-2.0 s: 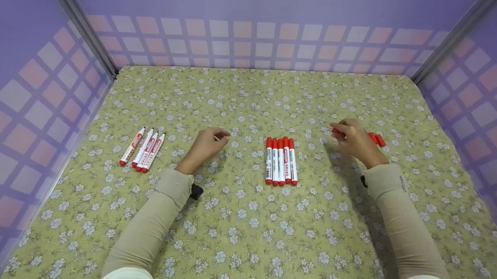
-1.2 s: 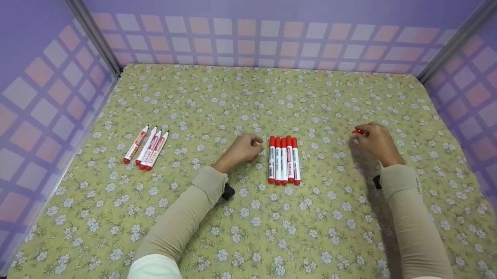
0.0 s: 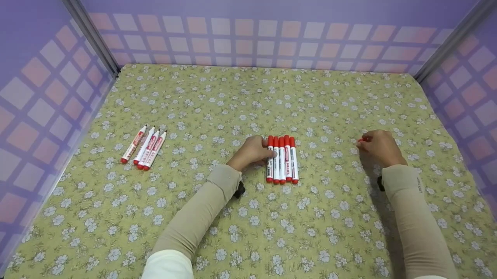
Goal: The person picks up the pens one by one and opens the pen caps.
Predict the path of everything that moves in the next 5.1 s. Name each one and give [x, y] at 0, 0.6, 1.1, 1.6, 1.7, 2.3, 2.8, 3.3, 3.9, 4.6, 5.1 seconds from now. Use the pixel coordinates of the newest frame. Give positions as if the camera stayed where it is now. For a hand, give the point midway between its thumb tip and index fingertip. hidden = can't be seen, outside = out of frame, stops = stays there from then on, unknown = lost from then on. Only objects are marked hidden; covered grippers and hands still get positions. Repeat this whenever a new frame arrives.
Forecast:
white marker pen with red end: [270, 161] [268, 162] [268, 161] [267, 159] [266, 158] [260, 149] [254, 143] [260, 136] [260, 133] [266, 133] [269, 136]
red marker cap: [270, 141] [270, 141] [269, 141] [269, 140] [268, 140] [269, 133] [270, 129] [274, 130] [280, 132] [285, 133] [283, 135]
left hand: [271, 150] [267, 153] [266, 152] [264, 148] [263, 148] [262, 138] [260, 132] [263, 130] [271, 131] [276, 132] [275, 134]
right hand: [355, 139] [354, 139] [355, 139] [357, 136] [358, 136] [357, 131] [345, 126] [328, 126] [301, 127] [281, 133] [276, 137]

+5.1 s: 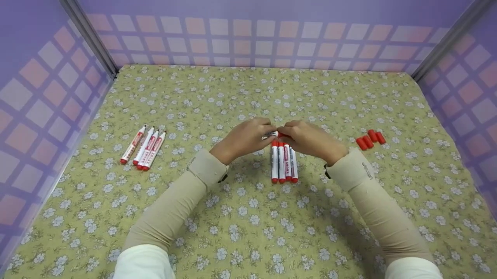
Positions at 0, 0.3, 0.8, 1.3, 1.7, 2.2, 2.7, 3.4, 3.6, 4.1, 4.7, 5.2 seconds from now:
white marker pen with red end: [269, 135] [270, 135] [270, 136] [270, 137] [270, 135] [262, 134] [248, 134] [219, 128] [210, 126] [184, 138] [171, 143] [167, 147]
red marker cap: [283, 134] [281, 135] [280, 135] [279, 136] [282, 136] [285, 134] [288, 135] [292, 136] [292, 137] [293, 138] stops
left hand: [274, 133] [274, 133] [273, 135] [273, 136] [270, 136] [263, 135] [250, 134] [225, 129] [216, 125] [195, 124] [179, 129] [172, 134]
right hand: [275, 136] [275, 134] [277, 136] [274, 136] [278, 136] [281, 135] [286, 135] [289, 138] [287, 137] [288, 137] [290, 140] [291, 141]

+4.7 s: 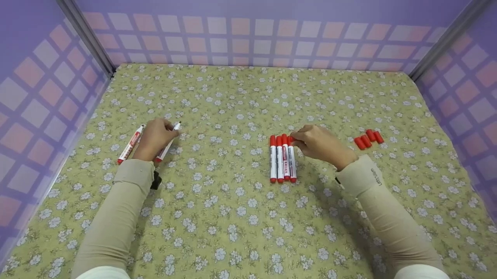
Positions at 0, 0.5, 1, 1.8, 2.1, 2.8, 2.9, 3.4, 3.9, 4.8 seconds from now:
white marker pen with red end: [169, 143] [165, 147] [163, 149] stops
red marker cap: [294, 139] [294, 139] [295, 140] [295, 141] [298, 140] [316, 133] [319, 132] [338, 132] [355, 132] [378, 134]
left hand: [177, 129] [170, 134] [168, 134] [166, 134] [164, 130] [178, 123] [183, 123] [211, 127] [235, 135] [264, 146]
right hand: [289, 140] [290, 141] [290, 143] [292, 144] [292, 142] [310, 132] [313, 131] [332, 131] [350, 130] [374, 132]

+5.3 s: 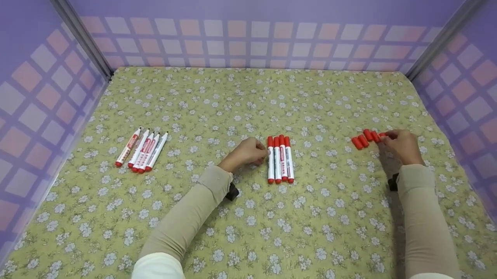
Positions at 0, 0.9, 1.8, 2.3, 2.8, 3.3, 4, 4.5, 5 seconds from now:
white marker pen with red end: [271, 161] [271, 162] [269, 162] [265, 161] [260, 158] [254, 150] [256, 139] [258, 136] [263, 138]
left hand: [266, 152] [267, 152] [264, 152] [260, 150] [260, 149] [259, 140] [258, 137] [263, 135] [268, 137]
right hand: [377, 133] [377, 136] [378, 138] [380, 135] [379, 133] [370, 128] [330, 126] [299, 134] [280, 135]

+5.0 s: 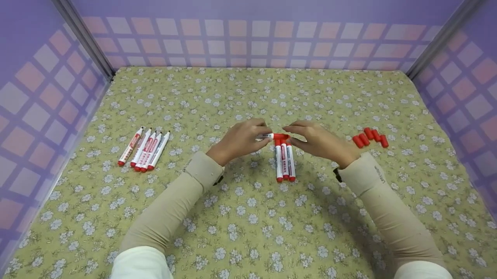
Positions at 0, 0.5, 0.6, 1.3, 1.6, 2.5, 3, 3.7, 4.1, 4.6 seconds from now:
white marker pen with red end: [265, 136] [268, 137] [268, 138] [271, 141] [271, 141] [268, 140] [261, 138] [238, 139] [221, 137] [198, 135]
left hand: [269, 135] [272, 135] [272, 136] [273, 140] [274, 139] [271, 139] [261, 137] [240, 138] [224, 135] [199, 132]
right hand: [281, 133] [273, 138] [272, 139] [272, 141] [272, 140] [272, 140] [275, 138] [278, 140] stops

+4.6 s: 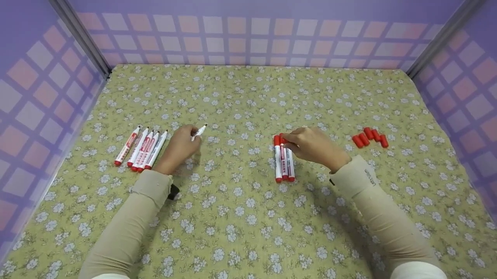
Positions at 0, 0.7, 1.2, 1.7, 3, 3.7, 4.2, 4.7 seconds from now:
white marker pen with red end: [196, 135] [175, 148] [167, 150] stops
red marker cap: hidden hidden hidden hidden [292, 141] [304, 132] [318, 128] [335, 124]
left hand: [197, 131] [178, 135] [167, 142] [166, 141] [167, 135] [188, 129] [211, 130] [236, 136]
right hand: [279, 140] [283, 142] [283, 143] [286, 144] [287, 144] [298, 132] [313, 126] [330, 123]

